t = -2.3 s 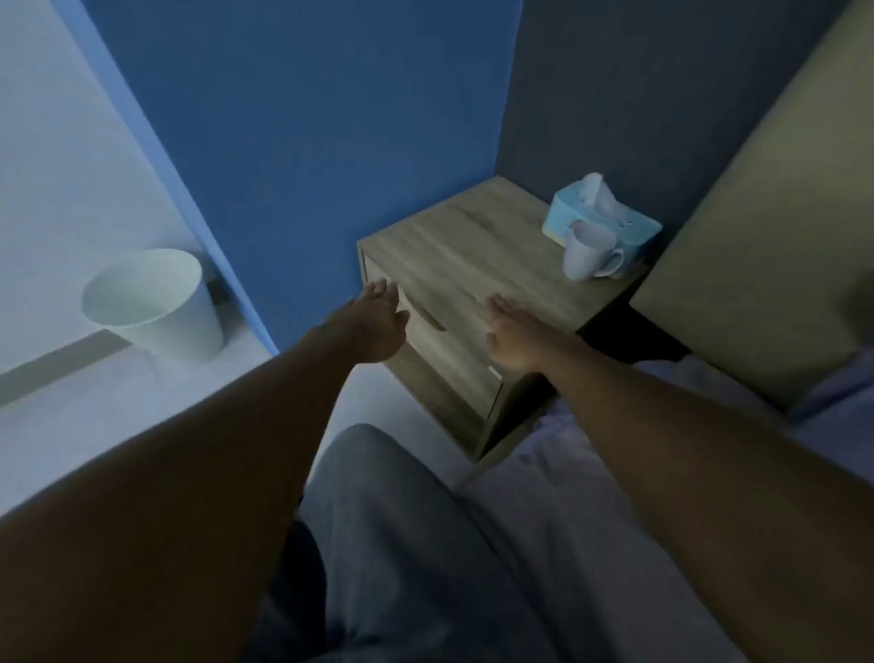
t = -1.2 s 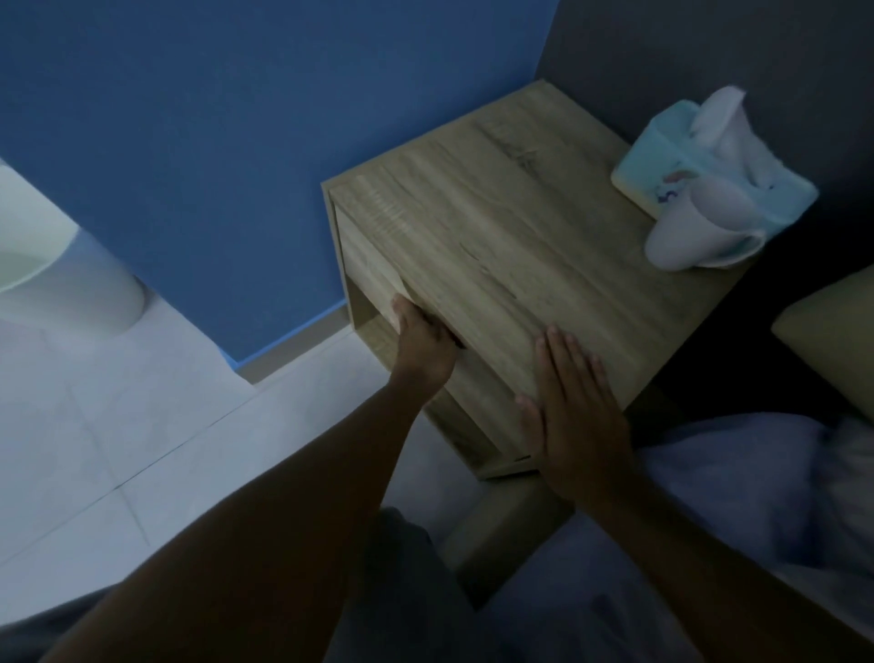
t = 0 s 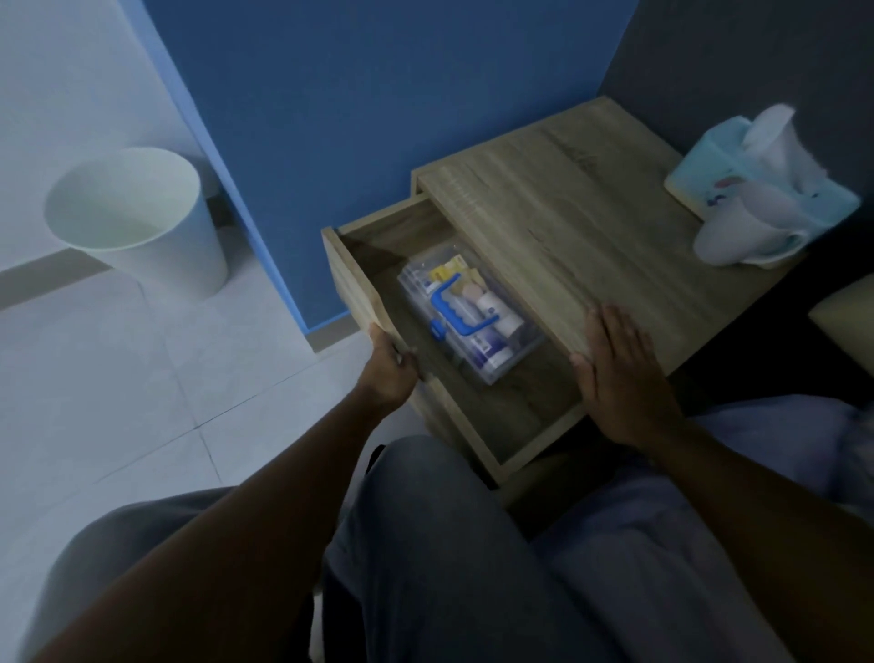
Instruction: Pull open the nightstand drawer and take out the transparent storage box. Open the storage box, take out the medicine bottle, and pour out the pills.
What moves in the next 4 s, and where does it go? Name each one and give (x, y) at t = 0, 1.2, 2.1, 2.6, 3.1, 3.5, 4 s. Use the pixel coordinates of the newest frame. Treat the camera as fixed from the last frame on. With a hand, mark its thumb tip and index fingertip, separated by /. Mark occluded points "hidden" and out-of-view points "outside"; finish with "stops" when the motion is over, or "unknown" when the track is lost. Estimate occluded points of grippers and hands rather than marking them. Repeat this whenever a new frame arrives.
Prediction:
transparent storage box with blue handle: (467, 312) (467, 312) (441, 305) (524, 184) (539, 177) (535, 168) (535, 166)
left hand: (418, 348)/(390, 320) (403, 316)/(395, 267) (399, 247)/(383, 240) (478, 110)/(438, 98) (494, 131)/(463, 125) (502, 190)/(466, 167) (515, 191)/(499, 198)
right hand: (579, 355)/(597, 318) (499, 361)/(507, 343) (495, 340)/(540, 311) (600, 200)/(646, 173) (608, 184)/(616, 163) (569, 198)/(628, 142) (563, 241)/(621, 152)

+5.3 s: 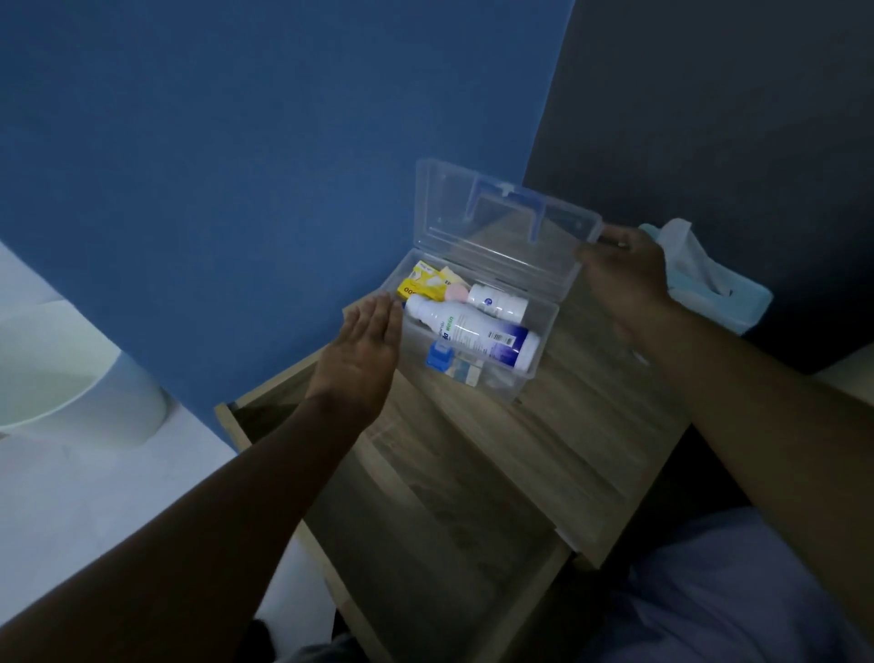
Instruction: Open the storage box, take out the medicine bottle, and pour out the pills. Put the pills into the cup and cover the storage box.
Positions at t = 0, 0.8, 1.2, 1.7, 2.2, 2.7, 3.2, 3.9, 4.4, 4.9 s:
small clear pill jar: hidden hidden hidden (461, 312) (557, 344) (573, 329) (555, 341) (555, 422) (574, 420) (573, 418)
round pink jar lid: (456, 293) (451, 271) (449, 261) (472, 303) (598, 348) (621, 330) (638, 275) (611, 444) (615, 454) (616, 453)
left hand: (372, 359)/(395, 293) (380, 353)/(394, 287) (376, 354)/(395, 282) (448, 289)/(478, 305) (536, 317)/(581, 323) (548, 305)/(576, 312) (526, 334)/(558, 334) (574, 426)/(558, 406) (588, 430)/(573, 393) (551, 486)/(544, 434)
right hand: (578, 245)/(590, 228) (449, 281)/(467, 275) (438, 266)/(453, 257) (474, 306)/(462, 283) (591, 345)/(553, 307) (609, 373)/(560, 267) (633, 323)/(605, 242) (606, 448)/(624, 461) (612, 472)/(613, 438) (620, 442)/(622, 418)

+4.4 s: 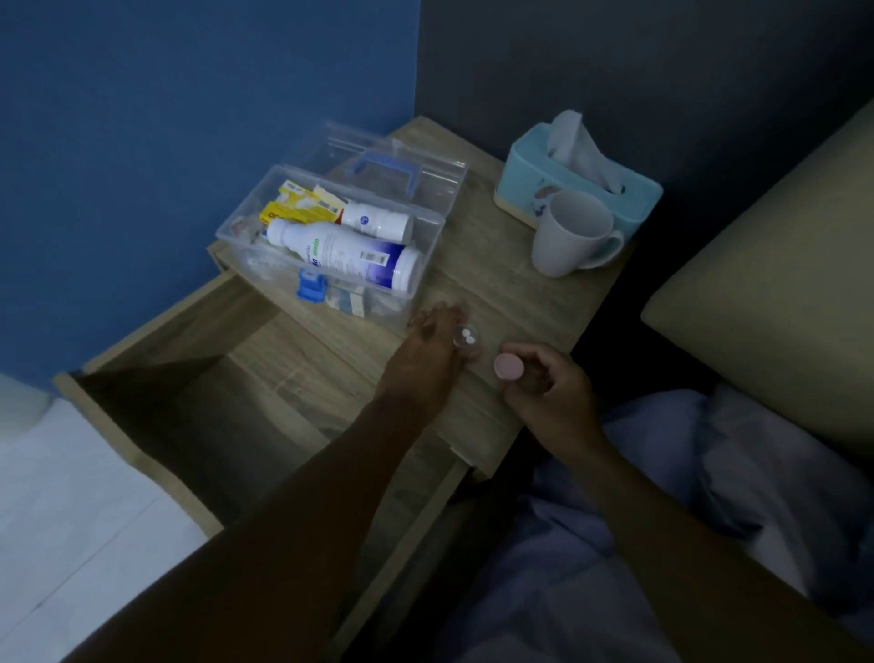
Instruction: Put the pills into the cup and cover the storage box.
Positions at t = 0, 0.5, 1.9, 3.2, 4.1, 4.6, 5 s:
white mug: (571, 234) (571, 234) (564, 229) (522, 290) (408, 271) stops
left hand: (477, 345)/(463, 311) (439, 406)/(433, 356) (442, 401)/(435, 348) (431, 416)/(429, 350) (251, 312)/(231, 221) (257, 301)/(201, 200) (234, 264)/(199, 155)
right hand: (505, 385)/(503, 351) (511, 354)/(512, 329) (533, 238)/(585, 204) (494, 327)/(531, 255) (416, 179)/(473, 160) (420, 142)/(435, 115) (386, 284)/(381, 237)

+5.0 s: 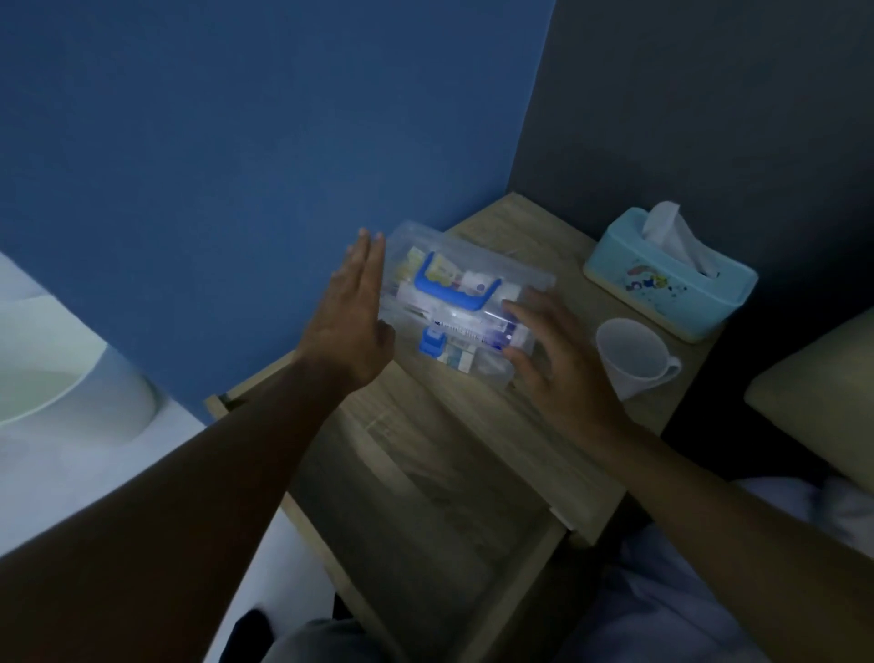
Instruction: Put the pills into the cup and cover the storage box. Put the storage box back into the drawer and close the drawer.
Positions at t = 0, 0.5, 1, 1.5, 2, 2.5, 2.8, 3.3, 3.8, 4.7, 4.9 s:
transparent storage box with blue handle: (462, 301) (460, 304) (453, 293) (456, 294) (456, 293) (457, 292) (457, 293) (446, 292) (405, 439) (394, 477) (395, 477)
left hand: (381, 322)/(372, 234) (385, 350)/(380, 260) (424, 375)/(406, 334) (430, 334)/(415, 323) (425, 339)/(414, 313) (414, 337)/(383, 302) (382, 244)/(352, 247) (375, 237)/(367, 255) (329, 361)/(311, 362) (344, 434)/(332, 416) (341, 433)/(331, 408)
right hand: (509, 349)/(508, 308) (500, 354)/(503, 320) (493, 346)/(496, 313) (491, 345)/(497, 312) (491, 344)/(498, 312) (491, 324)/(501, 312) (510, 274)/(539, 269) (512, 272)/(535, 288) (487, 420)/(499, 412) (451, 493)/(476, 465) (441, 505)/(486, 469)

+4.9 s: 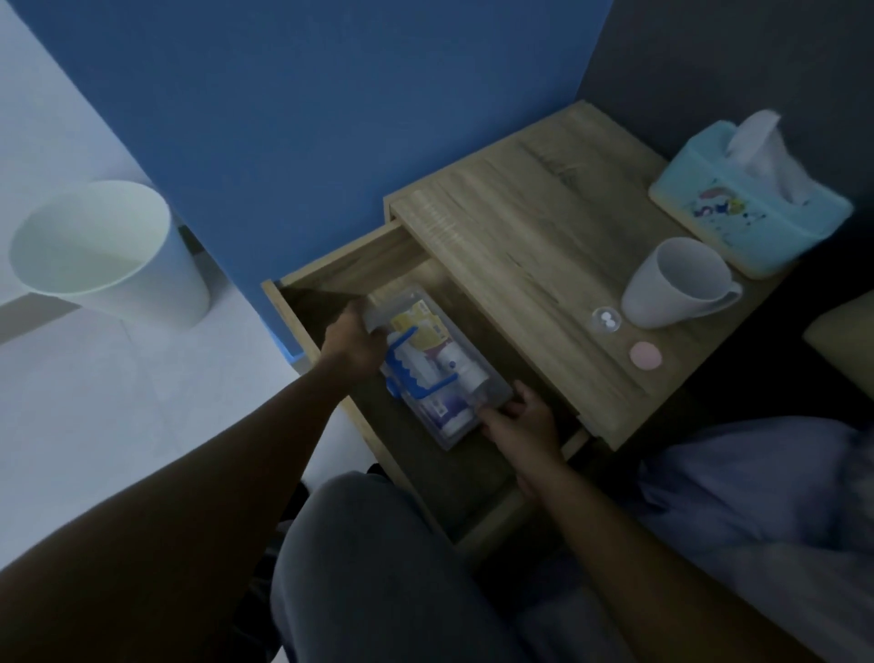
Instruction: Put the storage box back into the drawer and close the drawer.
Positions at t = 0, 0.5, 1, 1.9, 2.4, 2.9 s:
wooden nightstand drawer: (417, 437) (399, 423) (417, 409) (483, 351) (482, 349) (495, 358)
left hand: (383, 326)/(376, 304) (350, 385)/(302, 323) (378, 379)/(353, 342) (476, 315)/(436, 279) (480, 315)/(452, 279) (482, 303)/(490, 273)
right hand: (472, 402)/(517, 379) (513, 390)/(513, 350) (555, 386)/(558, 343) (555, 388)/(557, 344) (555, 389)/(556, 344) (560, 394)/(543, 334)

